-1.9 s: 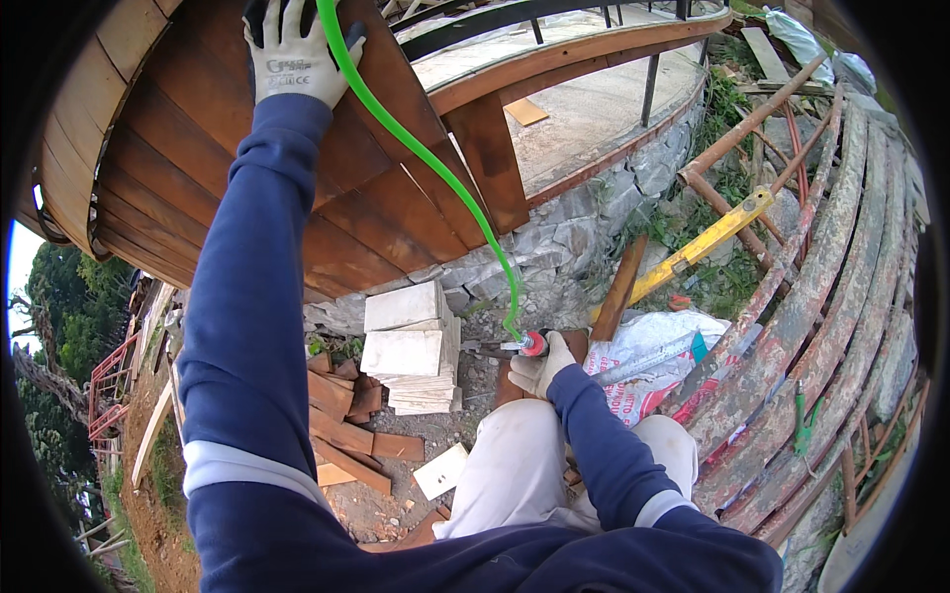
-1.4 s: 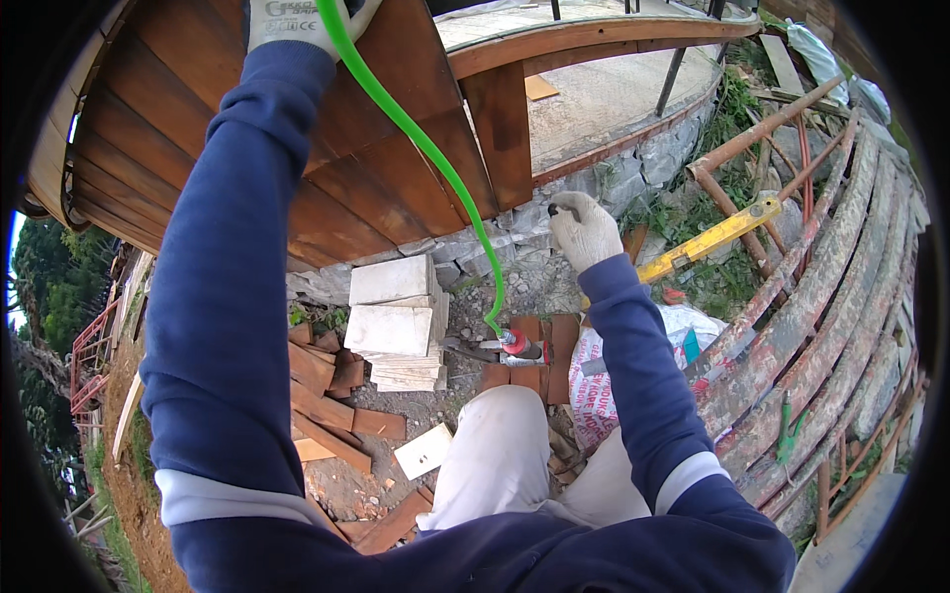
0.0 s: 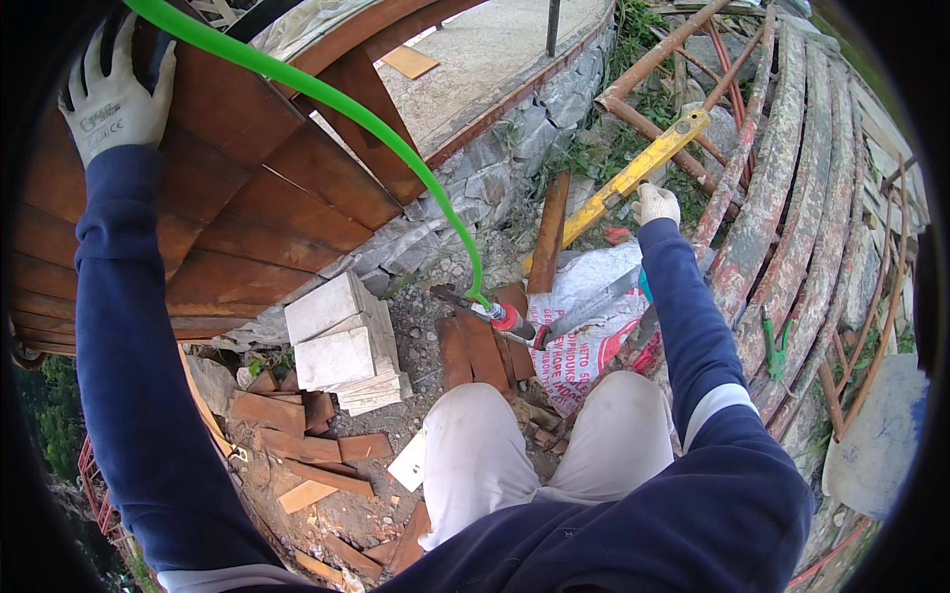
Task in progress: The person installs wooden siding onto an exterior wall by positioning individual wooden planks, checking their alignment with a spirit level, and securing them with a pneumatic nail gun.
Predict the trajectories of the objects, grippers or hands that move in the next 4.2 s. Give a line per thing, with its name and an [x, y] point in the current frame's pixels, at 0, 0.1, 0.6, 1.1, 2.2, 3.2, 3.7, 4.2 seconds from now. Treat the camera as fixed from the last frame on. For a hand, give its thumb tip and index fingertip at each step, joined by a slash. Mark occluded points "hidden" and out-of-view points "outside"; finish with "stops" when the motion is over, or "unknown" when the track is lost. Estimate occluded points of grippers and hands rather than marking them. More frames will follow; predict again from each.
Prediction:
yellow spirit level: [626, 182] [627, 184] [639, 121] [455, 129] [429, 132] [422, 128] [422, 123] [417, 122]
right hand: [628, 177]/[631, 182] [623, 184]/[628, 189] [630, 153]/[633, 125] [477, 173]/[458, 148] [454, 167]/[434, 146] [447, 163]/[432, 136] [436, 164]/[446, 118] [417, 168]/[440, 118]

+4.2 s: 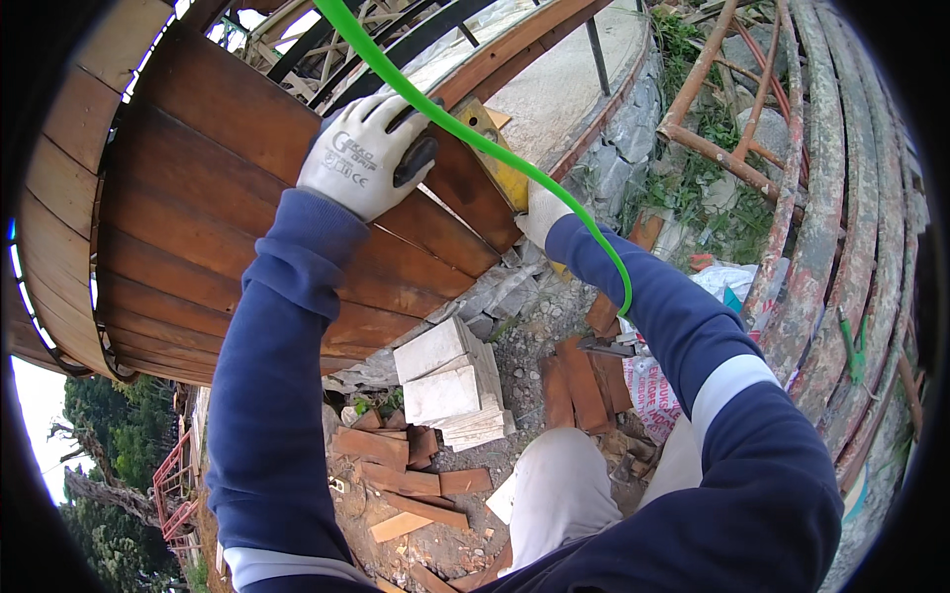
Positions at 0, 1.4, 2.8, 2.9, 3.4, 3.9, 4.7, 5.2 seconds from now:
left hand: [411, 145]/[413, 87] [455, 108]/[432, 81] [458, 110]/[431, 83] [459, 111]/[432, 83] [454, 108]/[424, 79] [459, 108]/[429, 80] [405, 133]/[402, 69] [405, 129]/[403, 71]

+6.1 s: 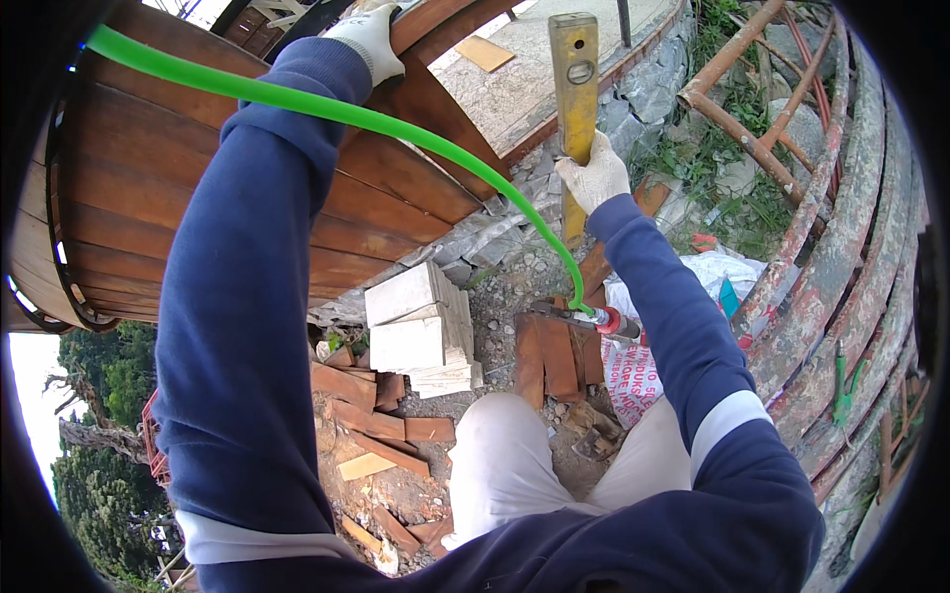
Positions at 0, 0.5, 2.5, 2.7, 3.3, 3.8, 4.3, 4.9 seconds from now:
red and silver pneumatic nail gun with green hose: [609, 322] [609, 322] [551, 249] [541, 236] [504, 235] [460, 216] [333, 179] [341, 176]
yellow spirit level: [576, 130] [698, 222] stops
left hand: [398, 64]/[392, 4] [423, 53]/[426, 1] [410, 65]/[403, 3] [409, 66]/[403, 4] [415, 64]/[408, 4] [425, 66]/[416, 7] [446, 15]/[432, 5] [421, 24]/[438, 1]
right hand: [572, 158]/[591, 136] [714, 224]/[719, 223] [541, 251]/[540, 238] [541, 238]/[535, 223] [507, 229]/[506, 217] [495, 217]/[512, 175] [449, 191]/[478, 146] [446, 189]/[473, 144]

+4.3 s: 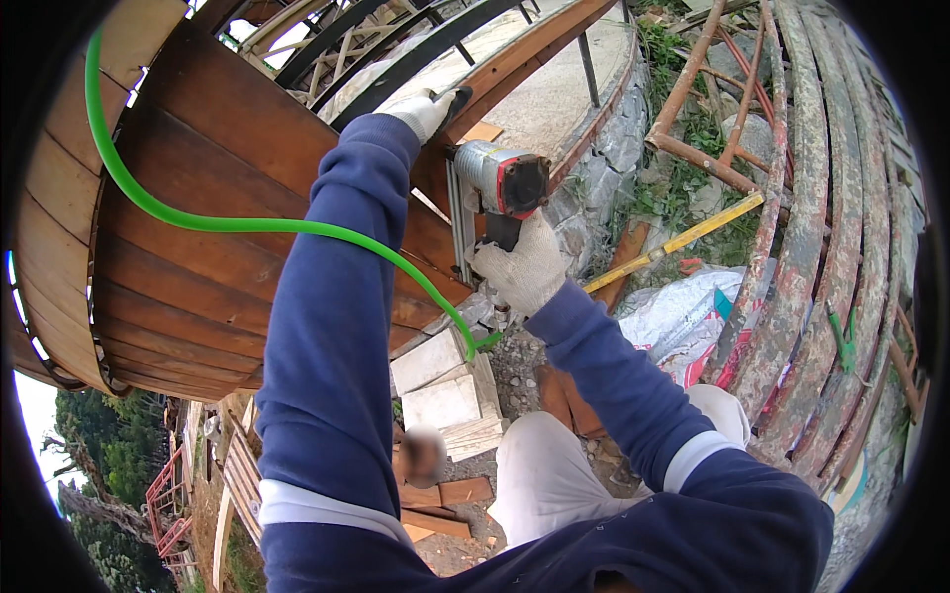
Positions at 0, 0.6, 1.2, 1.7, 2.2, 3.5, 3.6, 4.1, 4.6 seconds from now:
red and silver pneumatic nail gun with green hose: [499, 200] [509, 200] [498, 206] [501, 210] [616, 350] [592, 358] [603, 338] [602, 343] [606, 348]
left hand: [456, 100]/[439, 90] [437, 108]/[446, 87] [447, 106]/[452, 88] [466, 91]/[446, 84] [482, 99]/[450, 83] [583, 361]/[573, 345] [596, 353]/[585, 338] [599, 368]/[590, 349] [605, 407]/[595, 385]
right hand: [487, 247]/[503, 209] [484, 245]/[499, 207] [481, 260]/[492, 215] [485, 267]/[490, 225] [625, 330]/[618, 328] [613, 357]/[616, 356] [620, 354]/[620, 341] [621, 352]/[617, 326] [632, 344]/[629, 321]

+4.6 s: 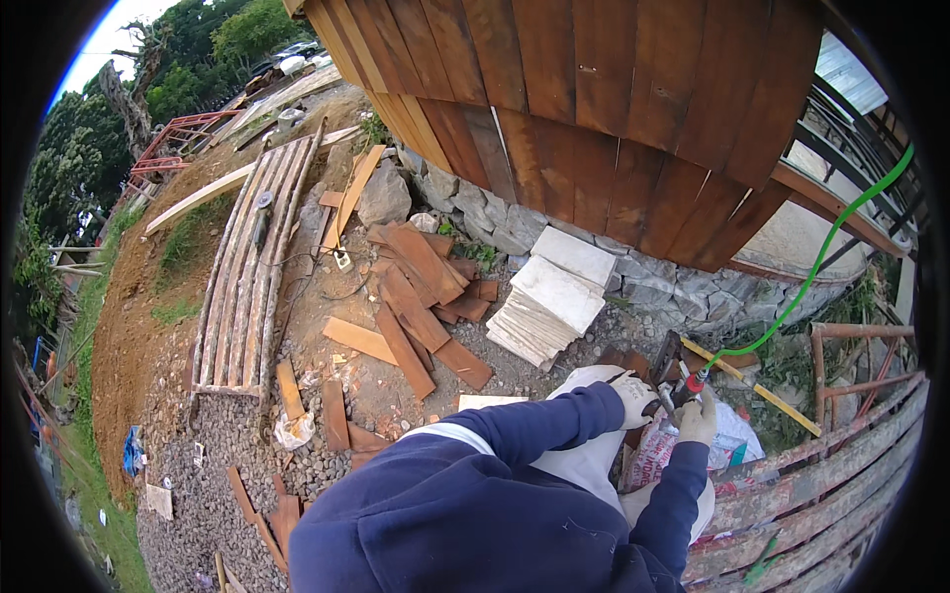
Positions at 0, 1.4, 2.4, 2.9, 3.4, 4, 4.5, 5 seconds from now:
left hand: [646, 421]/[652, 401] [638, 412]/[640, 408] [631, 403]/[632, 398] [625, 407]/[630, 403] [587, 428]/[588, 418] [600, 511]/[596, 490] [655, 497]/[642, 473] [567, 452]/[557, 441]
right hand: [693, 405]/[702, 390] [717, 450]/[719, 443] [758, 508]/[775, 507] [785, 471]/[806, 460] [794, 467]/[818, 460] [793, 468]/[810, 462] [784, 469]/[800, 449] [821, 470]/[820, 457]

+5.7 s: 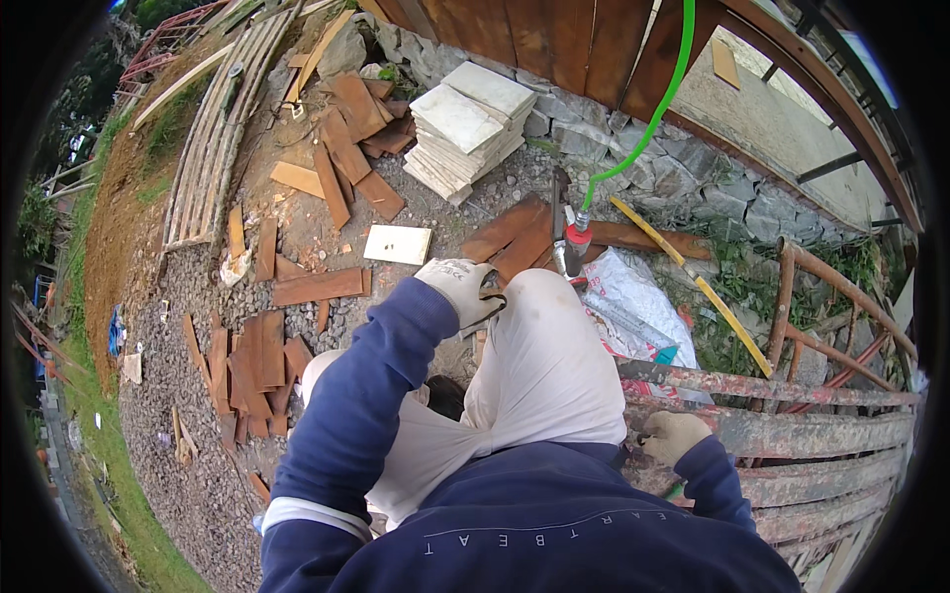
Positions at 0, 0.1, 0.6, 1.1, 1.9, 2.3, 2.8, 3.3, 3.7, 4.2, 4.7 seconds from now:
brown wooden siding plank: [316, 286] [316, 286] [316, 286] [316, 286] [317, 287] [331, 285] [375, 206] [574, 236] [678, 298] [653, 261] [658, 286]
dark brown wooden siding plank: [328, 288] [328, 288] [328, 288] [328, 288] [312, 288] [324, 288] [354, 191] [615, 200] [722, 284] [812, 349] [767, 338]
left hand: [500, 304]/[485, 277] [508, 319]/[495, 289] [499, 425]/[494, 399] [470, 430]/[484, 403] [376, 378]/[379, 352] [426, 358]/[431, 333] [330, 203]/[295, 201] [605, 269]/[594, 225] [684, 292]/[681, 274] [657, 252]/[656, 242] [653, 290]/[650, 278]
right hand: [648, 443]/[655, 420] [639, 388]/[645, 362] [458, 226]/[442, 186] [477, 209]/[477, 201] [364, 301]/[345, 270] [372, 296]/[363, 284] [470, 316]/[428, 251] [606, 362]/[616, 285] [703, 358]/[709, 322] [763, 373]/[785, 349] [735, 369]/[746, 341]

